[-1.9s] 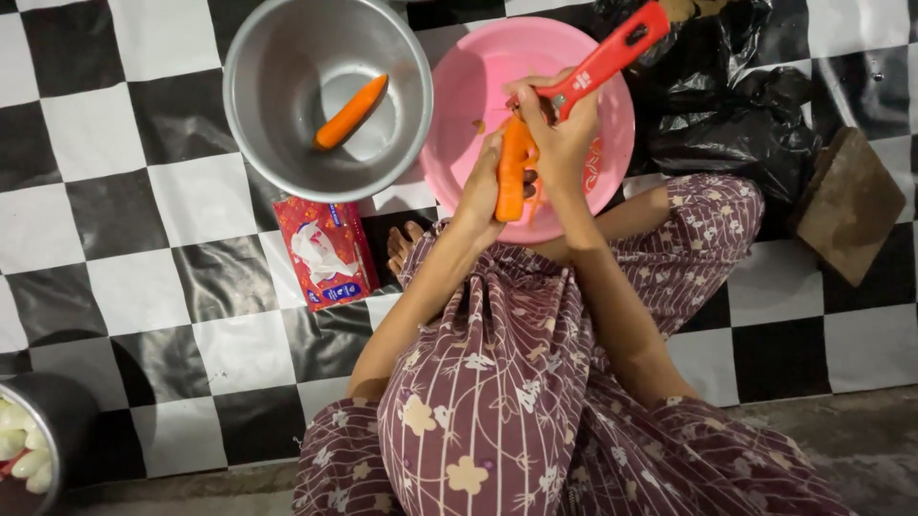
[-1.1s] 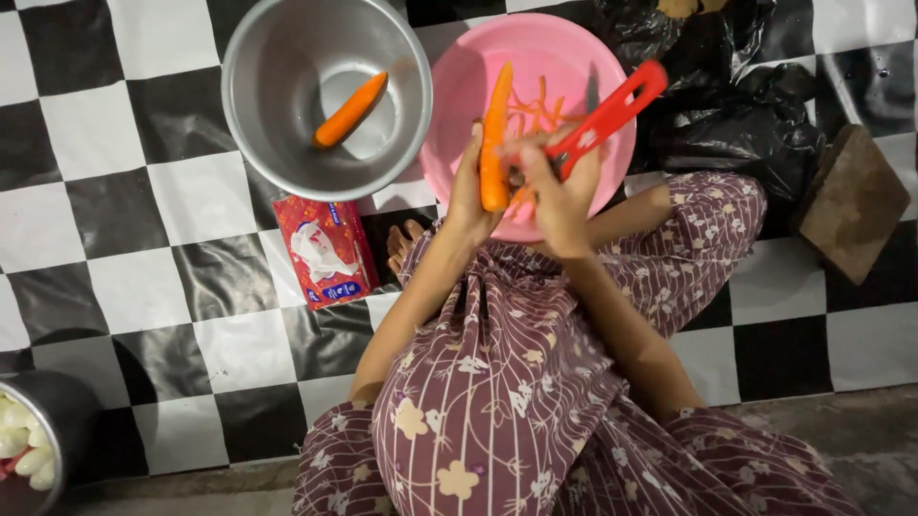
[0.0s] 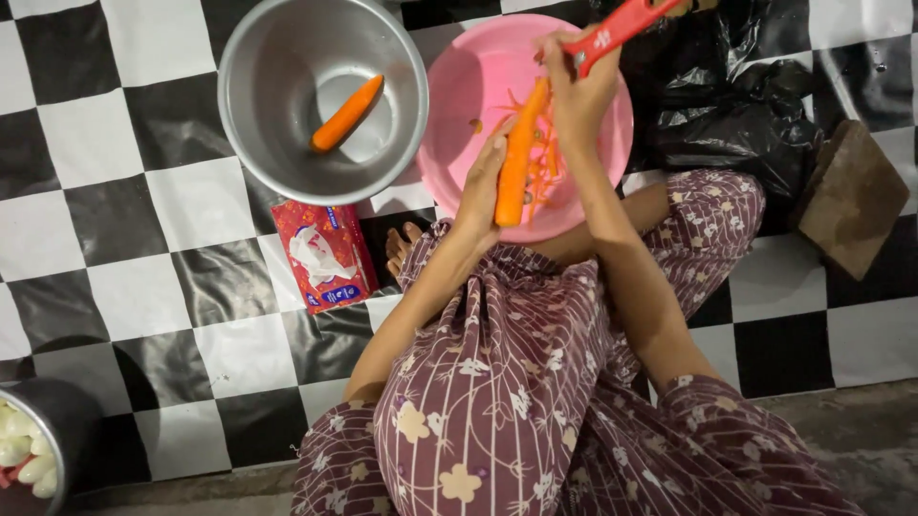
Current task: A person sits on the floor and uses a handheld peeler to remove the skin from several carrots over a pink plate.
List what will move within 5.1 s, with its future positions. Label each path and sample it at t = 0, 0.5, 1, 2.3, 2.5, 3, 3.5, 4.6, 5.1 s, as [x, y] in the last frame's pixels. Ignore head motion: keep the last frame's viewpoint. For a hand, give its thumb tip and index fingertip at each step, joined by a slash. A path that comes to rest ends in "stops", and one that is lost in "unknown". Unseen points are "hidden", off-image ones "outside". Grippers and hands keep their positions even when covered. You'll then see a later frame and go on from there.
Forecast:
red-handled peeler: [614, 32] [587, 135] [590, 123] [618, 116] [637, 53] [642, 37] [578, 149] [659, 34] [589, 183]
slender carrot: [521, 151] [492, 130] [508, 130] [536, 157] [546, 166] [514, 157] [504, 138] [521, 147] [513, 145]
left hand: [504, 139]/[516, 113] [469, 117]/[487, 103] [491, 117]/[498, 104] [515, 140]/[524, 131] [528, 151]/[552, 153] [497, 133]/[529, 131] [484, 132]/[520, 142] [501, 134]/[527, 120] [487, 138]/[520, 148]
right hand: [550, 46]/[573, 36] [510, 155]/[535, 151] [510, 139]/[539, 135] [533, 126]/[555, 124] [559, 75]/[580, 69] [578, 48]/[598, 47] [503, 173]/[527, 164] [580, 53]/[603, 48] [503, 196]/[528, 192]

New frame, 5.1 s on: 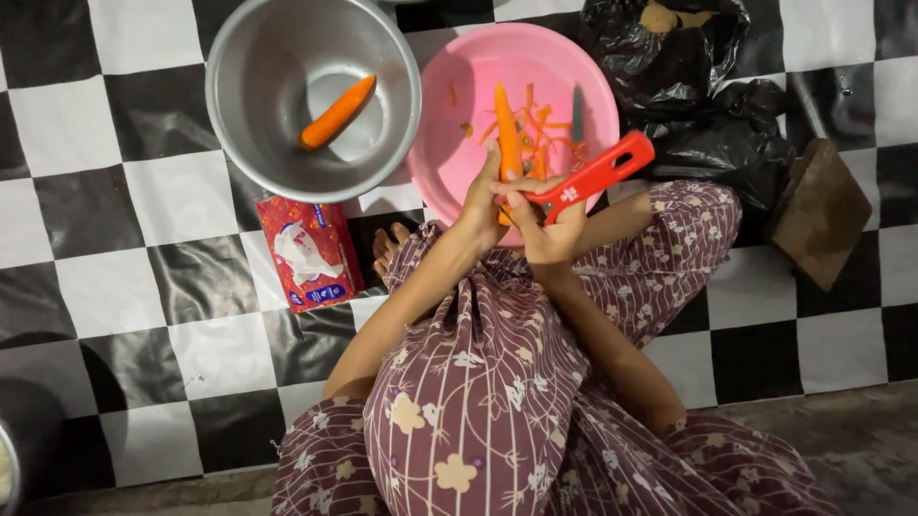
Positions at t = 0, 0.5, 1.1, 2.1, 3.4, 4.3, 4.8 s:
red-handled peeler: [584, 183] [623, 52] [592, 134] [614, 42] [606, 44] [629, 108] [651, 90]
slender carrot: [509, 148] [541, 182] [493, 157] [542, 174] [543, 180] [532, 158] [491, 142]
left hand: [484, 139]/[516, 152] [524, 154]/[546, 176] [470, 137]/[499, 145] [528, 156]/[544, 186] [532, 153]/[549, 195] [517, 143]/[541, 148] [466, 124]/[503, 130]
right hand: [500, 194]/[524, 191] [549, 66]/[577, 66] [513, 155]/[534, 153] [555, 56]/[578, 52] [546, 59]/[570, 56] [552, 107]/[576, 107] [574, 92]/[601, 89]

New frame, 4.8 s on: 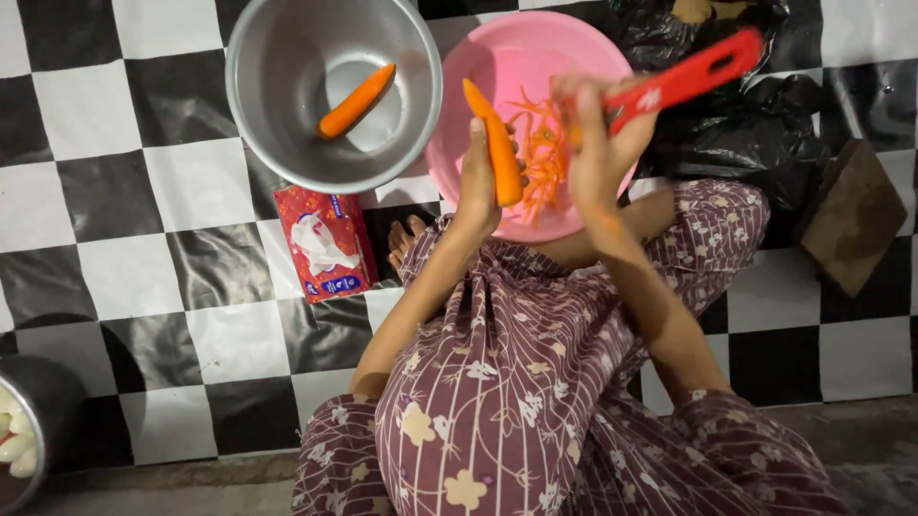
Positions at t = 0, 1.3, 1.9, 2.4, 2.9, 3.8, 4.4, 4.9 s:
red-handled peeler: [664, 90] [571, 145] [593, 65] [610, 126] [609, 84] [536, 53] [622, 38] [601, 148]
slender carrot: [498, 142] [501, 123] [522, 166] [511, 134] [519, 153] [553, 146] [507, 144] [505, 154]
left hand: [472, 124]/[510, 129] [479, 136]/[496, 133] [503, 143]/[539, 163] [484, 131]/[520, 149] [501, 134]/[527, 147] [544, 167]/[556, 151] [535, 169]/[524, 148] [492, 144]/[517, 145]
right hand: [583, 93]/[612, 90] [484, 171]/[509, 162] [518, 92]/[542, 79] [525, 162]/[552, 139] [524, 116]/[543, 109] [534, 80]/[542, 64] [557, 65]/[582, 59] [545, 154]/[563, 154]

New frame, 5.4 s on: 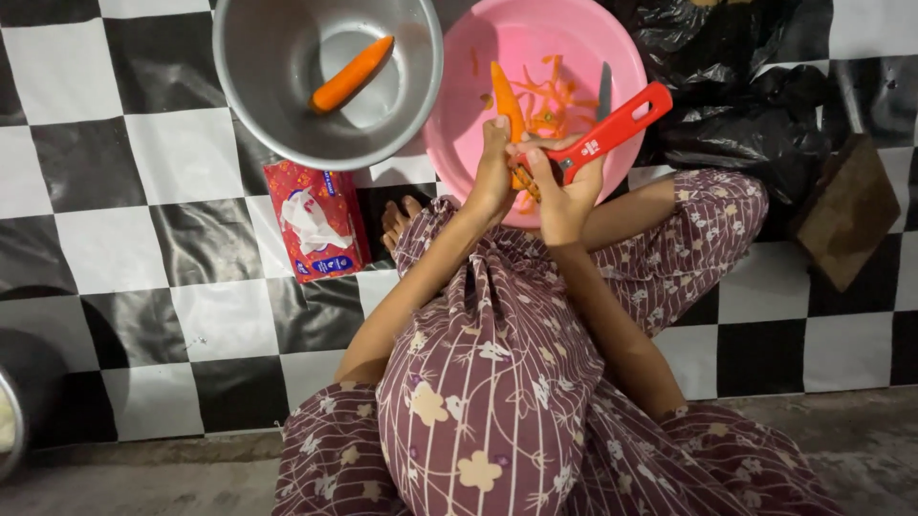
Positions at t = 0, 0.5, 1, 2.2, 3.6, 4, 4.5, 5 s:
red-handled peeler: [600, 140] [616, 108] [614, 33] [608, 61] [652, 30] [596, 146] [674, 43] [679, 44]
slender carrot: [509, 119] [529, 136] [552, 154] [529, 146] [546, 160] [519, 133] [552, 162] [549, 149]
left hand: [497, 116]/[510, 123] [516, 122]/[532, 136] [535, 150]/[543, 139] [514, 131]/[544, 153] [512, 127]/[553, 164] [492, 123]/[543, 140] [535, 148]/[559, 186] [542, 160]/[548, 170]
right hand: [526, 147]/[551, 147] [541, 111]/[563, 112] [575, 31]/[601, 20] [542, 72]/[560, 69] [584, 34]/[610, 34] [522, 164]/[542, 158] [596, 53]/[618, 48] [638, 50]/[655, 42]

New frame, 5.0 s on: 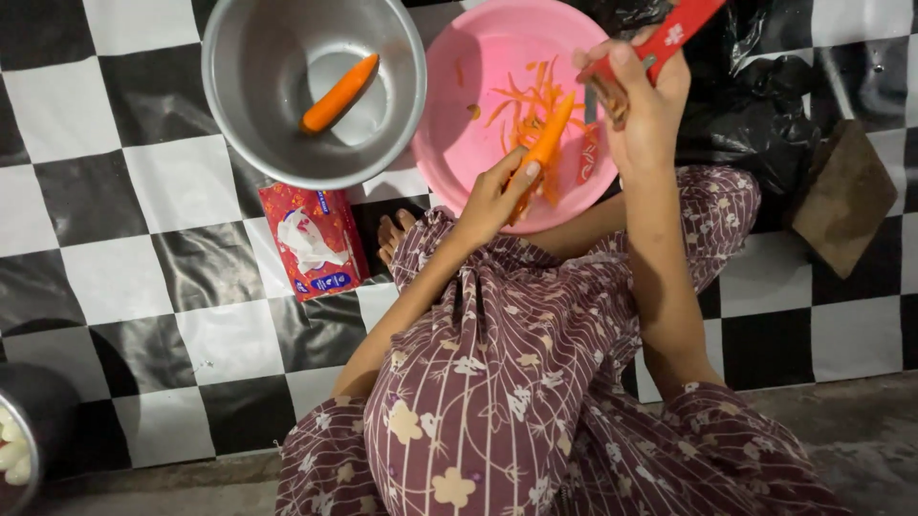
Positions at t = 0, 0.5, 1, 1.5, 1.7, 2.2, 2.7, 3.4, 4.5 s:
red-handled peeler: [663, 46] [672, 63] [757, 68] [768, 103] [785, 107] [760, 145] [812, 39] [818, 42] [604, 146]
slender carrot: [541, 155] [474, 102] [326, 84] [329, 109] [334, 119] [352, 134] [357, 100] [381, 78] [360, 110]
thick carrot: hidden hidden hidden [737, 104] [737, 104] [737, 104] [737, 104] [767, 79] [498, 149]
black plastic bag of carrots: [746, 122] [746, 122] [708, 124] [709, 114] [712, 118] [717, 123] [740, 129] stops
wooden cutting board: [841, 198] [841, 198] [841, 198] [841, 198] [841, 198] [845, 202] [845, 225] stops
left hand: [534, 166]/[541, 176] [467, 146]/[451, 131] [337, 119]/[315, 110] [337, 144]/[315, 135] [338, 149]/[316, 142] [342, 152]/[326, 146] [360, 151]/[346, 155] [393, 103]/[385, 79] [480, 120]/[498, 133]
right hand: [622, 54]/[639, 45] [627, 75]/[643, 70] [765, 97]/[766, 91] [764, 137]/[768, 124] [755, 147]/[777, 121] [750, 164]/[745, 172] [759, 63]/[768, 57] [774, 83]/[807, 75] [519, 139]/[563, 137]

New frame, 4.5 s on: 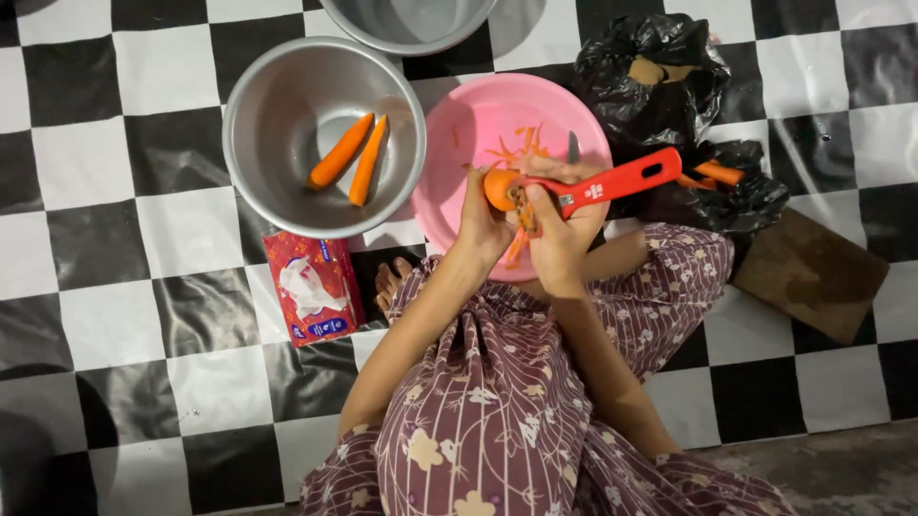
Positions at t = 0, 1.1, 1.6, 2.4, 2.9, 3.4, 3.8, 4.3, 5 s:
red-handled peeler: [602, 188] [594, 187] [652, 154] [585, 178] [645, 138] [572, 192] [579, 167] [608, 149] [630, 135]
thick carrot: [501, 188] [504, 197] [507, 208] [497, 200] [492, 199] [489, 202] [487, 195] [488, 201] [494, 201]
left hand: [484, 161]/[500, 173] [498, 168]/[512, 185] [496, 178]/[502, 184] [486, 177]/[500, 186] [481, 178]/[486, 189] [478, 174]/[495, 185] [472, 177]/[487, 185] [477, 174]/[483, 184] [481, 177]/[488, 187]
right hand: [525, 180]/[565, 179] [513, 181]/[544, 185] [581, 129]/[599, 139] [504, 171]/[535, 165] [568, 123]/[586, 131] [488, 191]/[516, 189] [507, 157]/[527, 160] [526, 159]/[553, 161] [567, 124]/[589, 132]

